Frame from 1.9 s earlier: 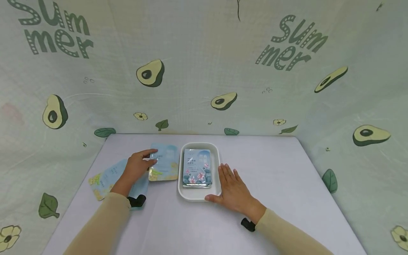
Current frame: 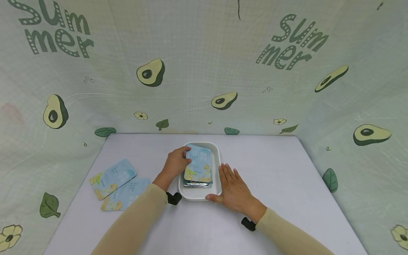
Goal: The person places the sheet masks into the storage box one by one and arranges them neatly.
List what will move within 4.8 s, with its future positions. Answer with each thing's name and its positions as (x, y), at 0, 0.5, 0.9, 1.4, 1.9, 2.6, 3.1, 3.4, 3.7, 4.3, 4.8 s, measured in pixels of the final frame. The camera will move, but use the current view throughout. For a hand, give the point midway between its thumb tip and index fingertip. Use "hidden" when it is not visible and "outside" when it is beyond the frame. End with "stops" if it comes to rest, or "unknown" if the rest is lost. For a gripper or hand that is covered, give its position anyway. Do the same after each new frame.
light blue and yellow sheet mask packet: (113, 178) (113, 178) (113, 178) (115, 177) (117, 178) (152, 167) (160, 170) (159, 170) (159, 170) (159, 162) (159, 161)
left hand: (191, 155) (185, 149) (170, 157) (122, 175) (112, 188) (155, 181) (158, 169) (159, 164) (158, 166) (155, 159) (154, 156)

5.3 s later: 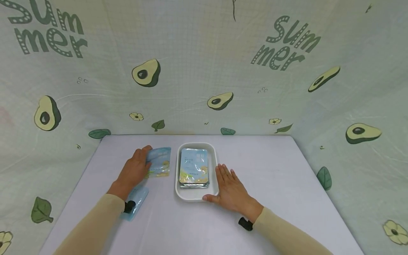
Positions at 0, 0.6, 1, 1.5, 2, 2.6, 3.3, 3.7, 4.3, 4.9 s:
light blue and yellow sheet mask packet: (157, 162) (157, 159) (157, 161) (155, 160) (169, 159) (190, 161) (196, 163) stops
left hand: (149, 157) (149, 156) (147, 155) (145, 155) (160, 153) (182, 154) (189, 157) (188, 157) (181, 153) (137, 167)

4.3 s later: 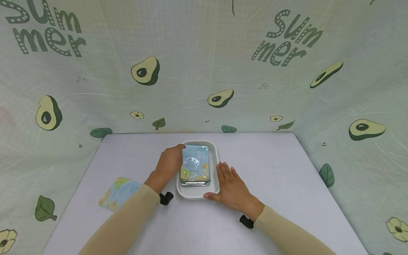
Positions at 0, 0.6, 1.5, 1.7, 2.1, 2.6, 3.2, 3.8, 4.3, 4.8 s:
light blue and yellow sheet mask packet: (124, 197) (124, 197) (129, 190) (132, 180) (139, 174) (148, 176) (151, 177) (151, 177) (150, 174) (150, 166)
left hand: (182, 151) (137, 165) (128, 190) (131, 181) (136, 185) (160, 196) (155, 184) (153, 172) (149, 169) (146, 162)

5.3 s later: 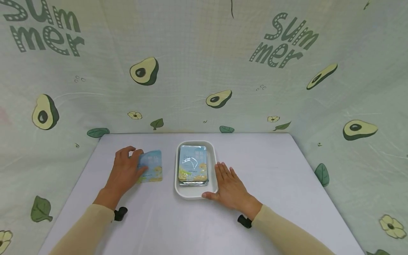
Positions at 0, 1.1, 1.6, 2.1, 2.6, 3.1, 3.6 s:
light blue and yellow sheet mask packet: (149, 166) (152, 167) (150, 169) (147, 163) (162, 150) (193, 154) (194, 160)
left hand: (142, 162) (142, 164) (140, 164) (138, 158) (153, 145) (186, 149) (189, 155)

